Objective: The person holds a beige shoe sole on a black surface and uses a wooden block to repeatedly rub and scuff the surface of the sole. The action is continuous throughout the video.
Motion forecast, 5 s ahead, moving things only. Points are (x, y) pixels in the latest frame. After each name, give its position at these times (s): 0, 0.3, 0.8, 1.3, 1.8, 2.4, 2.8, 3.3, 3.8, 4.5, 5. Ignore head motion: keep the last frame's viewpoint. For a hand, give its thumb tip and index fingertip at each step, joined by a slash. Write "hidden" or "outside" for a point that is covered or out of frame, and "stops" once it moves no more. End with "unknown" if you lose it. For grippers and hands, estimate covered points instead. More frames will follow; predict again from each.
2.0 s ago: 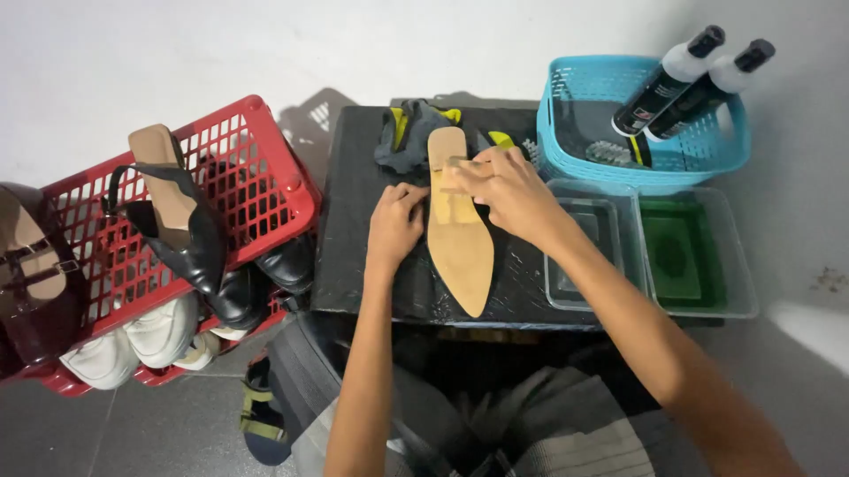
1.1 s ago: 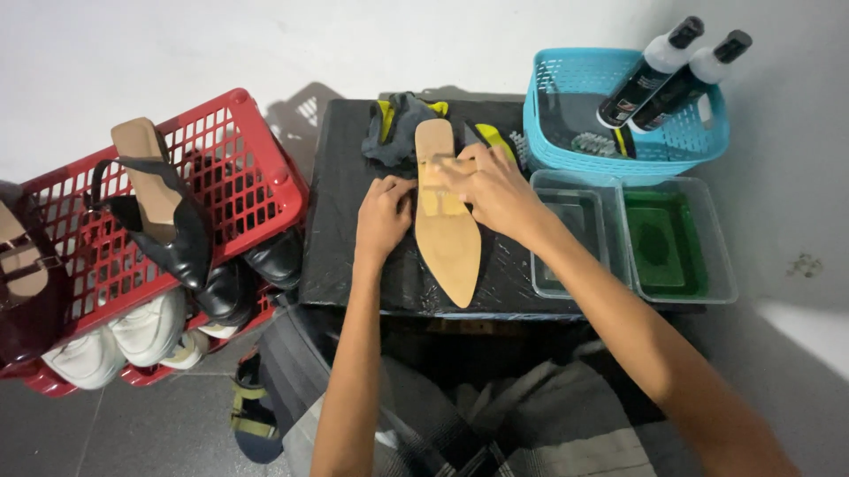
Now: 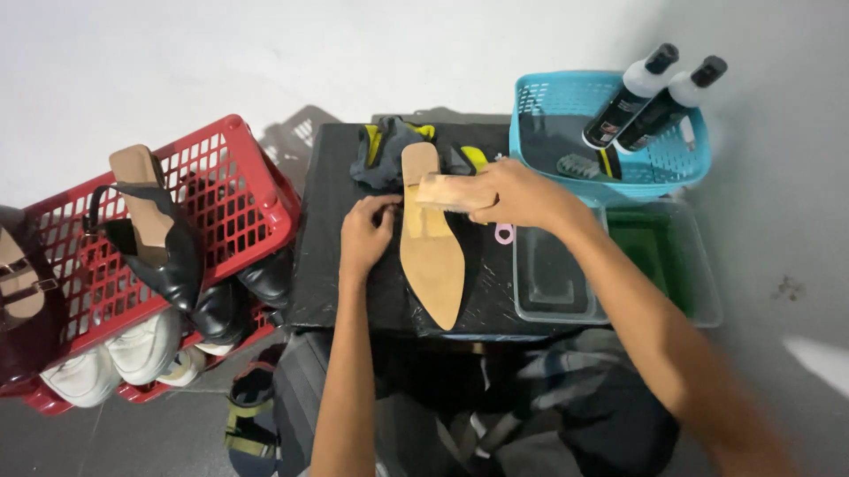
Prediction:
right hand: (466, 234)/(477, 210) (474, 230)/(474, 209) (471, 216)/(466, 184) (464, 224)/(459, 181) (482, 210)/(472, 179) (477, 228)/(462, 188) (477, 235)/(460, 198) (472, 224)/(465, 187) (466, 230)/(452, 196) (471, 218)/(443, 195) (476, 229)/(451, 188)

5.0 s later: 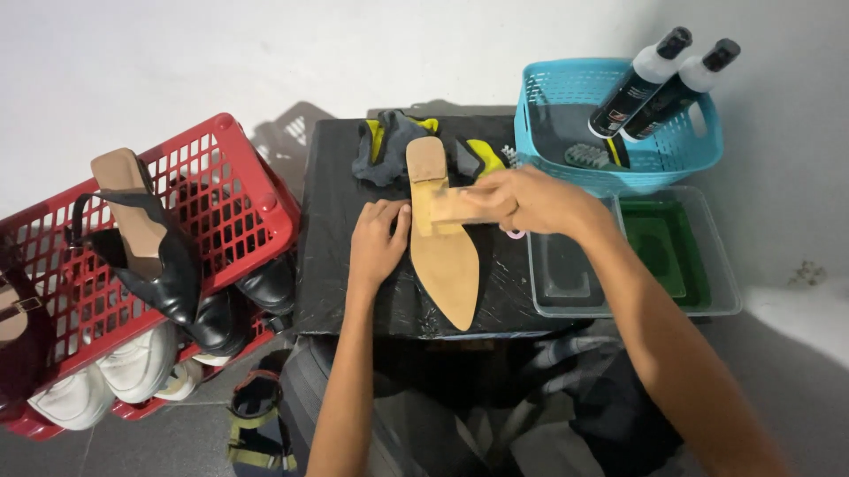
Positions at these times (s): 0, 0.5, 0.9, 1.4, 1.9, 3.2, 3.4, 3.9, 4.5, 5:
wooden scrubbing brush: (471, 205) (468, 192) (467, 204) (469, 204) (460, 191) (466, 203) (468, 188) (468, 203) (462, 193) (462, 189)

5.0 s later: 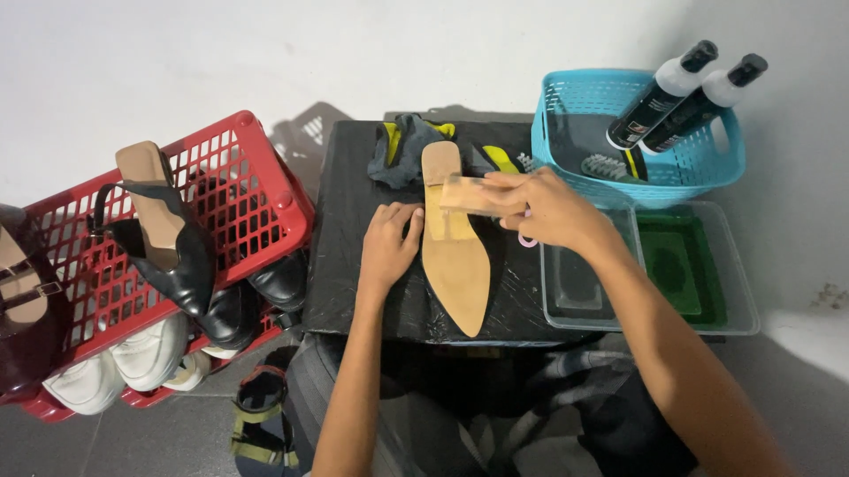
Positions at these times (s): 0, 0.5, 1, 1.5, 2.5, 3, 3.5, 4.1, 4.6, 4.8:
right hand: (500, 225)/(483, 201) (501, 235)/(476, 208) (499, 229)/(486, 200) (498, 235)/(486, 200) (495, 241)/(480, 205) (491, 245)/(479, 203) (490, 241)/(473, 199) (495, 234)/(472, 193) (494, 222)/(481, 184) (491, 232)/(473, 191)

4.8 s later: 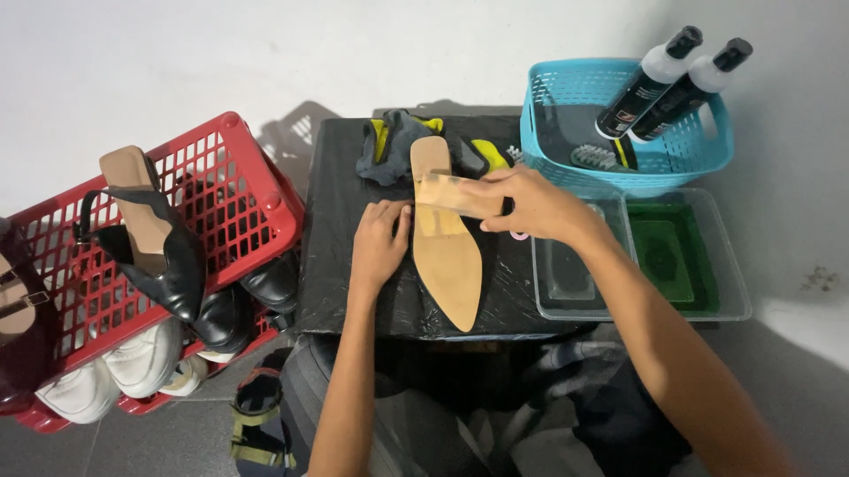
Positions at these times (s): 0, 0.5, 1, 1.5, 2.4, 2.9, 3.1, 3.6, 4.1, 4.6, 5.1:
wooden scrubbing brush: (462, 196) (464, 197) (468, 188) (463, 193) (470, 201) (478, 189) (475, 196) (474, 210) (471, 191) (472, 201) (468, 193)
right hand: (482, 227)/(463, 187) (484, 226)/(469, 198) (486, 218)/(484, 203) (479, 221)/(474, 188) (492, 226)/(474, 187) (503, 215)/(486, 181) (502, 221)/(478, 180) (500, 229)/(473, 194) (481, 222)/(477, 185) (490, 227)/(471, 186) (480, 226)/(471, 181)

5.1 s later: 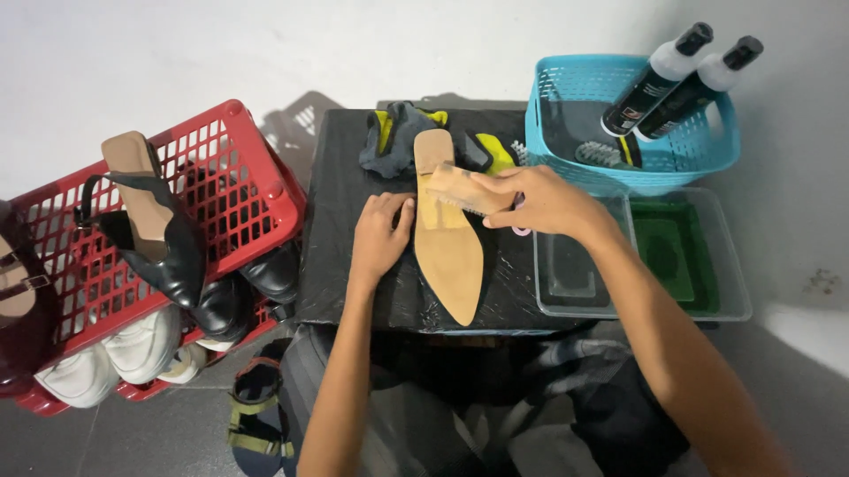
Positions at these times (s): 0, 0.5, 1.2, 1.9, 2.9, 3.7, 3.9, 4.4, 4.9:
right hand: (483, 223)/(474, 177) (483, 223)/(468, 176) (486, 225)/(472, 182) (491, 216)/(469, 176) (476, 214)/(475, 173) (511, 208)/(487, 174) (511, 207)/(491, 173) (490, 227)/(479, 190) (491, 221)/(489, 174)

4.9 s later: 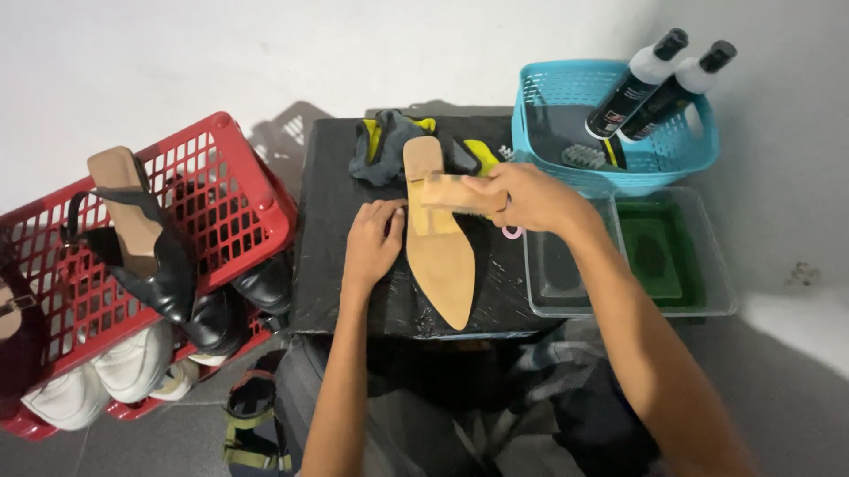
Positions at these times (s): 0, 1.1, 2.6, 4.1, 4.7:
right hand: (481, 227)/(477, 180) (489, 222)/(480, 204) (483, 230)/(490, 214) (487, 221)/(476, 182) (487, 226)/(478, 193)

